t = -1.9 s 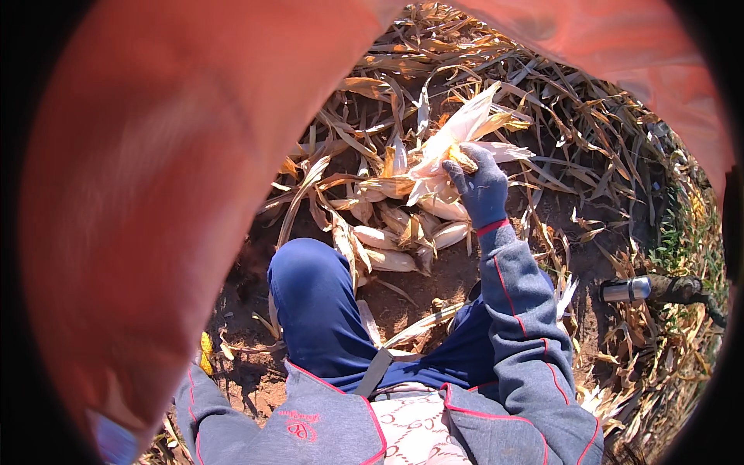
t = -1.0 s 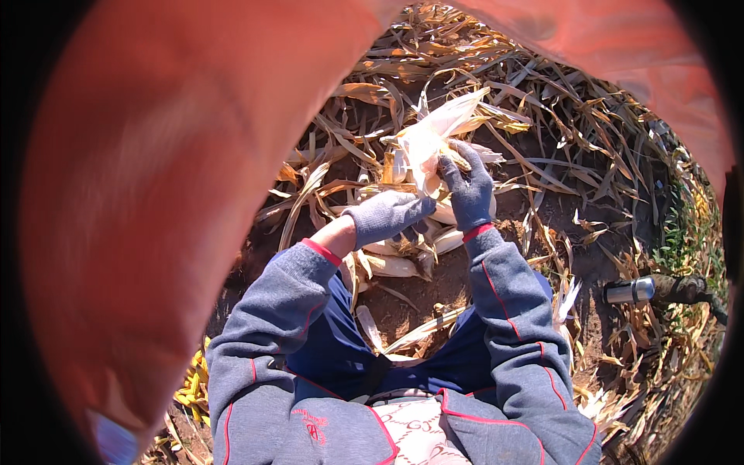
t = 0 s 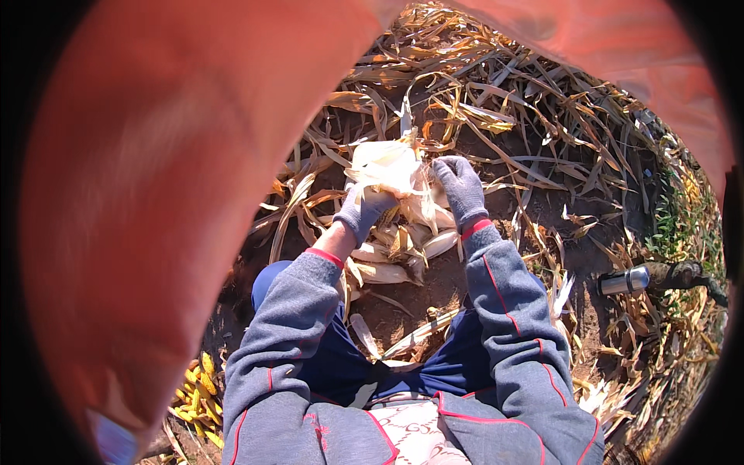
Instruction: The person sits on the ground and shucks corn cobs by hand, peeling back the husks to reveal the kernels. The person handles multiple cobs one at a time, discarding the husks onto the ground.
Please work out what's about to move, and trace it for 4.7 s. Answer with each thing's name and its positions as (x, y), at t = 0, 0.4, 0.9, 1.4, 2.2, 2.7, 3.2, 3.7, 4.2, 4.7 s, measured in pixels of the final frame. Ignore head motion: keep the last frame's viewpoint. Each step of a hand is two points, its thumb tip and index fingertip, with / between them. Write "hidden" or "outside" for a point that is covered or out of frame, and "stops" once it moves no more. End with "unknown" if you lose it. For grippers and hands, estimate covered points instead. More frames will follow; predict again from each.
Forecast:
yellow corn cob: (401, 186) (396, 211) (377, 218) (371, 201) hidden hidden hidden hidden hidden hidden
pale corn husk: (389, 169) (416, 200) (408, 215) (419, 207) hidden hidden hidden hidden hidden hidden
ear of corn in husk: (372, 252) (372, 252) (372, 252) (372, 252) (372, 252) (372, 252) (362, 250) (356, 245) (360, 176) (390, 183)
grey work glove: (462, 189) (461, 191) (458, 199) (476, 193) (644, 370) (482, 187) (396, 261) (398, 245) (454, 173) (454, 184)
left hand: (401, 201)/(405, 191) (406, 209)/(406, 198) (380, 222)/(380, 212) (382, 213)/(379, 197) (263, 217)/(255, 201) (165, 384)/(163, 389) (230, 211)/(225, 196) (333, 232)/(319, 203) (356, 208)/(343, 189) (381, 219)/(377, 195)
right hand: (435, 163)/(440, 164) (439, 158)/(439, 169) (440, 161)/(430, 170) (466, 154)/(458, 171) (638, 355)/(643, 356) (452, 188)/(455, 185) (385, 265)/(383, 252) (379, 254)/(382, 242) (419, 154)/(426, 133) (425, 158)/(421, 157)

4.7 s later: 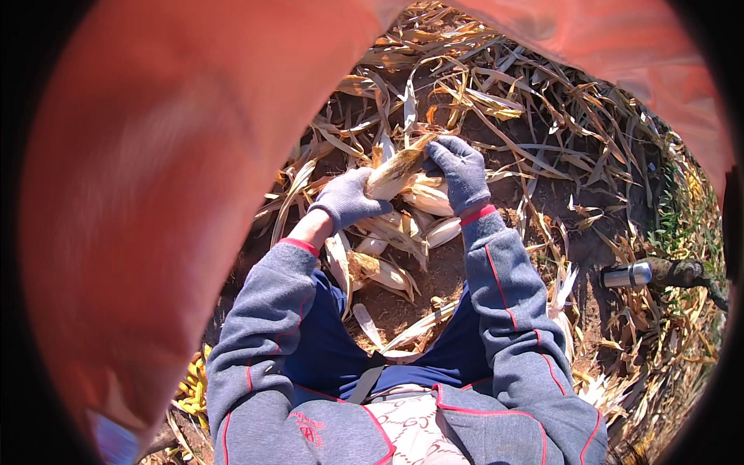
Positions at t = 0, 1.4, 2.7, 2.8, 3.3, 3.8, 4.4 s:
ear of corn in husk: (395, 172) (410, 190) (362, 236) stops
grey work glove: (462, 173) (457, 177) (443, 183) (429, 190) (437, 192) (429, 200) (326, 168)
left hand: (384, 209)/(380, 183) (404, 168)/(393, 153) (386, 165)/(382, 162) (357, 150)/(355, 148) (400, 173)/(398, 168) (369, 155)/(361, 150) (293, 137)/(300, 145)
right hand: (431, 145)/(427, 144) (427, 159)/(426, 155) (434, 142)/(404, 145) (414, 165)/(394, 154) (419, 158)/(394, 165) (410, 178)/(388, 174) (448, 183)/(434, 182)

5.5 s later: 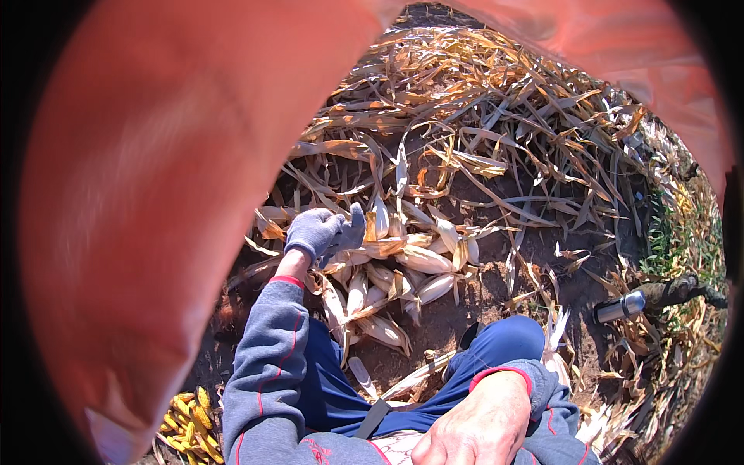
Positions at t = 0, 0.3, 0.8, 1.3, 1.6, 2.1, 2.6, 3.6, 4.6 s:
right hand: outside outside outside (465, 334)/(473, 316) (465, 429)/(426, 419) outside outside outside outside

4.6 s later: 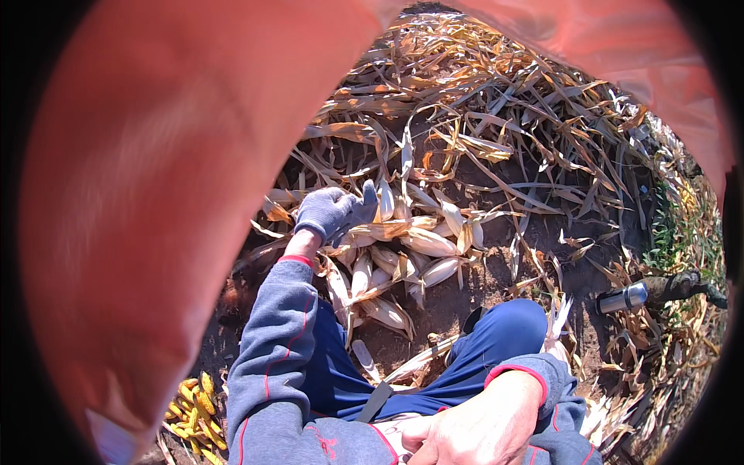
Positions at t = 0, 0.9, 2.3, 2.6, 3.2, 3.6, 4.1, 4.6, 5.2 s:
grey work glove: (362, 208) (349, 210) (345, 203) (348, 193) (350, 206) (357, 210) (350, 217) (357, 209) (404, 207)
left hand: (351, 198)/(343, 201) (341, 202)/(335, 203) (334, 196)/(335, 194) (328, 187)/(330, 187) (333, 194)/(334, 191) (346, 197)/(348, 198) (337, 206)/(343, 210) (350, 194)/(354, 196) (375, 190)/(378, 190)
right hand: outside (498, 462)/(466, 464) unknown

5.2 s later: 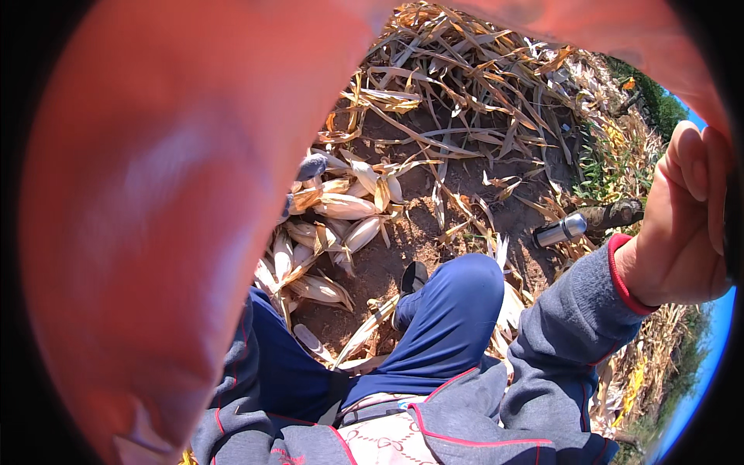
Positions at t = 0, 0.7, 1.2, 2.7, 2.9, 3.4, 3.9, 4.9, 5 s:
grey work glove: (308, 170) (371, 166) (393, 177) (403, 159) (403, 163) (403, 162) (421, 162) (407, 184) (402, 188)
left hand: (274, 158)/(277, 157) (347, 155)/(355, 161) (343, 151)/(334, 144) (405, 192)/(401, 188) (398, 194)/(395, 188) (409, 202)/(405, 199) (410, 206)/(410, 201) (414, 216)/(413, 215) (415, 213)/(412, 212)

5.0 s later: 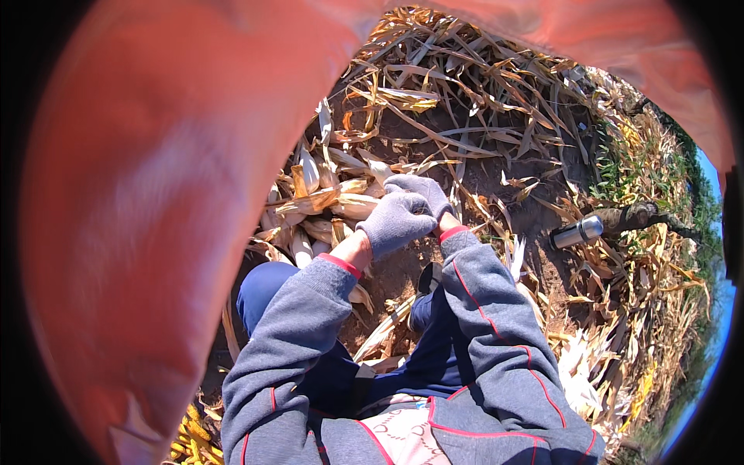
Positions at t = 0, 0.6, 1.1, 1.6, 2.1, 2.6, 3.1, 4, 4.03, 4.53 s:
ear of corn with brown silk: hidden hidden (385, 232) (390, 229) (391, 205) (397, 218) (408, 219) (401, 190) (402, 190) (406, 197)
grey work glove: (423, 192) (445, 177) (415, 236) (387, 248) (427, 201) (440, 198) (449, 190) (436, 189) (437, 190) (444, 179)
left hand: (436, 218)/(433, 217) (439, 227)/(437, 220) (355, 189)/(353, 180) (326, 203)/(323, 192) (369, 200)/(353, 187) (395, 172)/(389, 166) (402, 170)/(397, 171) (398, 171)/(396, 170) (400, 172)/(398, 170) (393, 167)/(390, 173)
right hand: (397, 185)/(395, 175) (445, 138)/(424, 142) (403, 240)/(396, 227) (375, 248)/(373, 246) (400, 190)/(407, 182) (400, 186)/(403, 171) (411, 172)/(407, 163) (401, 166)/(396, 160) (401, 167)/(397, 161) (423, 150)/(430, 157)

